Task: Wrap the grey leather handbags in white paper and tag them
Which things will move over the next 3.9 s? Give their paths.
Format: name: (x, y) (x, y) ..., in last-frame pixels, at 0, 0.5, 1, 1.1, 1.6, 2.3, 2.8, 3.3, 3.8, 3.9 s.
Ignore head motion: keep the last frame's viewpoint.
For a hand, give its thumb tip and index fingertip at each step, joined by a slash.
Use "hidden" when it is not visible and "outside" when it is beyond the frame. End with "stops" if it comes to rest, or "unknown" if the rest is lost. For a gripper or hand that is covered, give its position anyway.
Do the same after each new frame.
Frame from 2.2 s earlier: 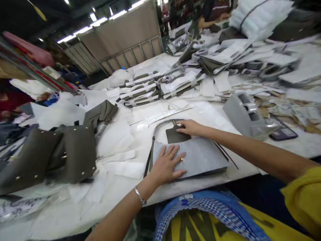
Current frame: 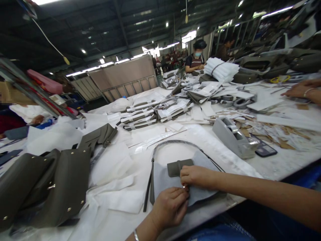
white foam pad: (173, 127) (173, 127) (173, 127) (175, 128) (181, 178) (180, 183) (181, 185) (185, 183) stops
left hand: (186, 204)/(193, 197) (185, 203)/(194, 197) (186, 197)/(190, 193) (185, 196)/(190, 194) (184, 202)/(190, 195) (184, 204)/(188, 195) (186, 208)/(191, 200) (195, 205)/(191, 181) (195, 204)/(192, 183) (195, 204)/(192, 183)
right hand: (185, 184)/(185, 187) (178, 154)/(177, 155) (177, 131)/(177, 127) (180, 131)/(180, 128) (206, 178)/(193, 166) (204, 187)/(189, 186) (210, 188)/(189, 189) (206, 187)/(194, 181) (210, 189)/(201, 180) (204, 184)/(196, 173)

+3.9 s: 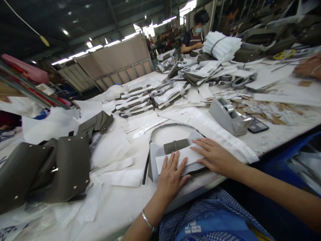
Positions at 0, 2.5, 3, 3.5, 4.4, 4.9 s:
thin white paper strip: hidden hidden hidden hidden (235, 182) (220, 184)
left hand: (189, 176)/(187, 159) (198, 181)/(190, 159) (172, 169)/(182, 156) stops
right hand: (197, 159)/(191, 150) (214, 162)/(210, 150) (219, 159)/(216, 161) (219, 140)/(214, 141) (218, 163)/(215, 164) unknown

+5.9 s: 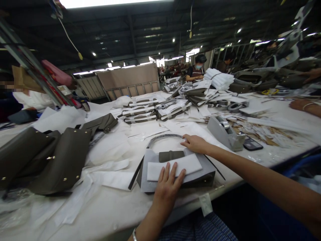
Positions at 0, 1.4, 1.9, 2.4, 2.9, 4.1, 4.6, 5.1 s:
thin white paper strip: (193, 151) (187, 159) (189, 159) (191, 164) (194, 164) (195, 163) (195, 163) (194, 165)
left hand: (174, 180)/(185, 170) (173, 185)/(181, 168) (181, 181)/(189, 168) (179, 181)/(191, 170) (181, 181)/(191, 169) (180, 176)/(188, 164) (183, 185)/(188, 165) (181, 178)/(188, 167)
right hand: (182, 144)/(183, 139) (197, 178)/(187, 174) (199, 184)/(190, 179) outside outside (195, 189)/(191, 183) (197, 186)/(188, 181) (206, 180)/(200, 172)

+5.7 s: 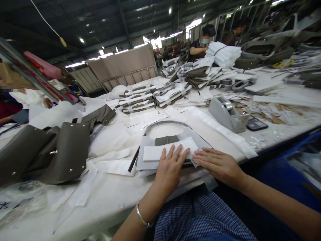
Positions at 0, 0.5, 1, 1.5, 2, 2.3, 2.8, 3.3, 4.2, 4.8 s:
thin white paper strip: (192, 149) (195, 155) (195, 156) (195, 156) (206, 183) (209, 185) (202, 171) (203, 175) (206, 175) (205, 179)
left hand: (176, 164)/(188, 150) (182, 164)/(192, 153) (180, 165)/(192, 153) (177, 165)/(192, 153) (177, 165)/(191, 152) (178, 166)/(192, 153) (178, 165)/(192, 152) (178, 166)/(192, 152) (193, 163)/(195, 154) (190, 161)/(195, 154)
right hand: (205, 164)/(193, 162) (179, 140)/(174, 136) (181, 140)/(181, 142) (219, 184)/(207, 178) (220, 195)/(206, 192) (216, 198)/(208, 189) (203, 160)/(197, 160) (207, 167)/(200, 166) (204, 167)/(199, 165) (219, 182)/(207, 177)

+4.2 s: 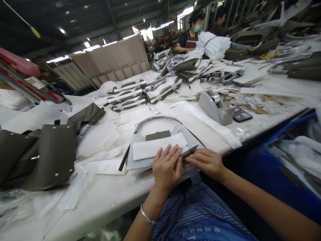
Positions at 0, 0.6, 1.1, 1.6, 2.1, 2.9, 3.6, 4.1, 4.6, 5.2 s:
thin white paper strip: (193, 169) (193, 172) (197, 182) (190, 173) (181, 148) (179, 143) stops
piece of clear tape: hidden hidden hidden hidden hidden hidden (223, 99) (229, 97) (236, 116) (202, 142)
left hand: (181, 158)/(183, 149) (179, 156)/(183, 149) (179, 156)/(183, 149) (179, 157)/(183, 150) (178, 156)/(180, 153) (175, 156)/(180, 149) (174, 157)/(181, 149) (175, 156)/(181, 149) stops
right hand: (192, 160)/(187, 159) (206, 174)/(195, 170) (200, 175)/(189, 173) (193, 166)/(183, 167) (177, 143)/(177, 144) (195, 121)/(193, 120) (217, 96)/(218, 99) (233, 92)/(231, 99) (235, 113)/(236, 118) (203, 144)/(204, 144)

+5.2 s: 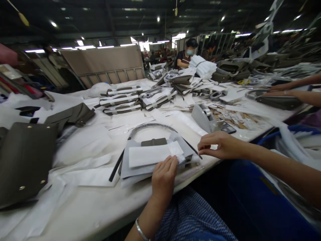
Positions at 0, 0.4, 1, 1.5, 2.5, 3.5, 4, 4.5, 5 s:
grey leather handbag with tissue cover: (156, 156) (155, 155) (154, 156) (155, 155) (157, 156) (154, 154) (156, 154) (159, 147) (155, 146)
white foam pad: (155, 154) (153, 155) (153, 155) (154, 154) (156, 155) (153, 153) (155, 152) (158, 146) (156, 144)
thin white paper strip: (177, 151) (174, 153) (176, 153) (176, 152) (177, 152) (174, 154) (175, 148) (176, 138) (176, 138)
piece of clear tape: (199, 151) (177, 156) (175, 153) (171, 143) hidden hidden hidden hidden hidden
left hand: (174, 165)/(178, 158) (175, 165)/(178, 159) (176, 165)/(178, 160) (175, 165)/(178, 162) (174, 166)/(178, 163) (174, 165)/(177, 163) (170, 172)/(175, 165) (144, 166)/(149, 153) (146, 167)/(146, 153)
right hand: (200, 153)/(200, 153) (180, 156)/(180, 156) (179, 156)/(176, 152) (169, 142)/(168, 137) (161, 135)/(158, 132) (146, 133)/(146, 132) (175, 169)/(166, 157) (185, 160)/(177, 156) (166, 163)/(169, 158)

